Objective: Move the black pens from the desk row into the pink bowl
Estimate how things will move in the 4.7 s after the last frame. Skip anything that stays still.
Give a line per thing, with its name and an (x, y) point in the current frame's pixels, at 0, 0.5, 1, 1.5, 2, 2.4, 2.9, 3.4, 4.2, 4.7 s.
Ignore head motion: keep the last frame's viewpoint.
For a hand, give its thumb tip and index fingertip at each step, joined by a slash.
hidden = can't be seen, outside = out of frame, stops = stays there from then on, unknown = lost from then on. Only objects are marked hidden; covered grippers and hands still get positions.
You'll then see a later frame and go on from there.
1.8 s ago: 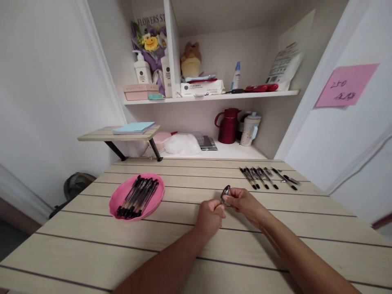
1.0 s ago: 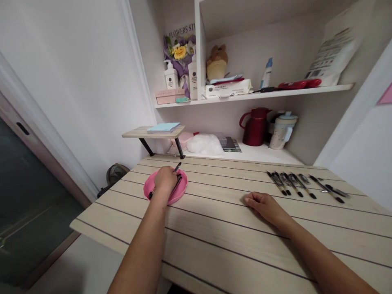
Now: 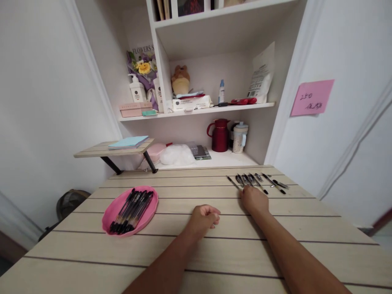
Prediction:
black gel pen: (236, 185) (197, 200) (199, 201) (206, 201) (213, 204) stops
left hand: (219, 214)/(219, 214) (198, 194)/(200, 193) (201, 194)/(203, 194) (211, 202)/(215, 201) (216, 207)/(220, 207) stops
right hand: (242, 193)/(245, 196) (223, 191)/(226, 196) (242, 185)/(242, 186) (222, 192)/(222, 196) (227, 187)/(227, 190) (222, 193)/(223, 194) (221, 195)/(223, 199) (221, 196)/(221, 198) (221, 197)/(222, 199) (222, 198)/(220, 195)

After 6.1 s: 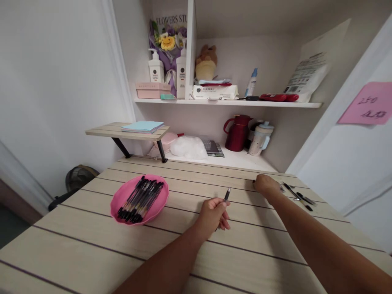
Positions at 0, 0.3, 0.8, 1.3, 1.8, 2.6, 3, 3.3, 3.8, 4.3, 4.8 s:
black gel pen: (224, 203) (224, 202) (233, 209) (235, 211) (233, 211) (146, 185) hidden hidden hidden hidden hidden
black gel pen: (264, 191) (264, 191) (264, 191) (264, 191) (264, 191) (264, 191) (264, 191) (264, 191) (219, 205) (220, 214) (222, 216)
clear and black pen cap: (255, 181) (239, 186) (257, 194) (248, 198) (240, 204) (152, 179) hidden hidden hidden hidden hidden
left hand: (227, 204)/(230, 206) (226, 204)/(230, 206) (233, 214)/(238, 216) (235, 216)/(238, 217) (234, 218)/(238, 221) (148, 188)/(147, 190) (164, 187)/(163, 189) (226, 222)/(227, 222) (225, 200)/(226, 203) (225, 203)/(226, 207) (230, 206)/(232, 212)
right hand: (256, 185)/(256, 183) (244, 191)/(243, 190) (258, 196)/(258, 193) (247, 201)/(248, 199) (239, 206)/(242, 207) (232, 215)/(232, 218) (240, 209)/(243, 216) (268, 199)/(270, 201) (234, 217)/(239, 224) (269, 191)/(272, 192) (261, 194)/(261, 195)

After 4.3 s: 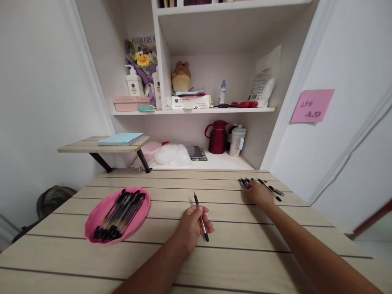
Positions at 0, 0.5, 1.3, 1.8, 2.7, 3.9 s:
black gel pen: (202, 218) (203, 219) (213, 217) (213, 217) (215, 220) (214, 216)
left hand: (202, 206)/(205, 211) (207, 209)/(210, 215) (217, 221)/(220, 229) (216, 220)/(220, 227) (219, 223)/(221, 231) (217, 221)/(220, 227)
right hand: (246, 190)/(248, 190) (238, 193)/(238, 194) (219, 201)/(219, 202) (218, 203)/(217, 203) (219, 208)/(220, 209) (223, 197)/(221, 200)

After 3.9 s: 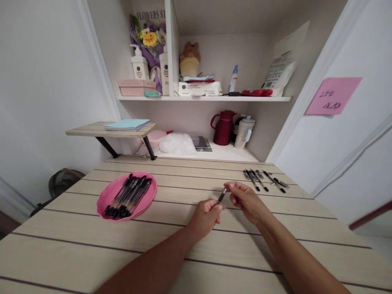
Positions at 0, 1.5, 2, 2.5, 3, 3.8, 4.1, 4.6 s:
black gel pen: (219, 202) (220, 204) (218, 205) (218, 204) (145, 174) hidden hidden hidden
black gel pen: (252, 180) (252, 180) (252, 180) (252, 180) (252, 180) (252, 180) (234, 183) (212, 199)
clear and black pen cap: (246, 175) (235, 183) (225, 194) (225, 195) (151, 169) hidden hidden hidden
left hand: (222, 206)/(224, 212) (222, 208)/(227, 214) (220, 208)/(222, 214) (218, 208)/(224, 213) (146, 179)/(148, 180) (224, 207)/(224, 206) (215, 193)/(213, 194) (206, 186)/(209, 190)
right hand: (229, 184)/(226, 188) (234, 184)/(236, 187) (223, 194)/(221, 193) (222, 194)/(221, 196) (222, 197)/(223, 202) (256, 186)/(259, 189) (237, 191)/(240, 198) (257, 180)/(256, 179)

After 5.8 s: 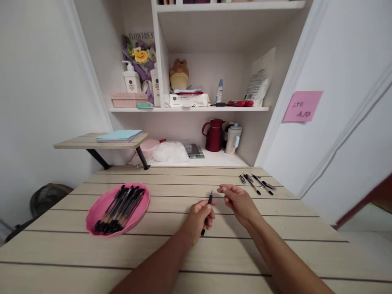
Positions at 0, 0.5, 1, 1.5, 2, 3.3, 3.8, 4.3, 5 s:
black gel pen: (207, 213) (211, 208) (210, 208) (210, 208) (210, 209) (210, 209) (210, 209) (203, 206) (203, 206)
clear and black pen cap: (242, 179) (242, 179) (242, 179) (242, 179) (242, 179) (242, 179) (242, 179) (236, 182) (229, 185)
left hand: (211, 206)/(216, 204) (216, 210)/(219, 207) (215, 209)/(220, 208) (215, 211)/(219, 210) (215, 211)/(219, 214) (216, 212)/(220, 213) (215, 212)/(220, 213) (208, 203)/(211, 203) (209, 203)/(212, 203)
right hand: (221, 190)/(220, 189) (221, 190)/(220, 191) (217, 196)/(216, 195) (217, 198)/(214, 197) (215, 198)/(216, 200) (217, 200)/(217, 200) (216, 200)/(215, 199) (237, 179)/(238, 181) (233, 189)/(231, 188)

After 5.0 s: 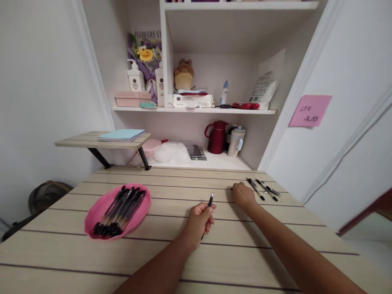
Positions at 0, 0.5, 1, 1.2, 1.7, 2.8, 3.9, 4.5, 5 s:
black gel pen: (208, 212) (213, 212) (216, 213) (215, 214) (213, 213) (157, 181) hidden hidden hidden
black gel pen: (256, 189) (256, 189) (256, 189) (256, 189) (256, 189) (256, 189) (256, 189) (251, 189) (216, 211)
clear and black pen cap: (233, 189) (233, 192) (228, 195) (223, 200) (220, 204) (160, 175) hidden hidden hidden
left hand: (213, 208)/(215, 208) (217, 214)/(221, 213) (218, 216)/(223, 217) (218, 218)/(223, 220) (217, 216)/(220, 223) (158, 185)/(160, 188) (145, 199)/(144, 198) (231, 222)/(230, 218) (213, 200)/(216, 203)
right hand: (237, 193)/(235, 192) (232, 191)/(230, 191) (227, 194)/(224, 193) (222, 198)/(219, 198) (217, 204)/(219, 209) (216, 208)/(214, 213) (219, 202)/(219, 208) (253, 195)/(251, 196) (247, 199)/(248, 204)

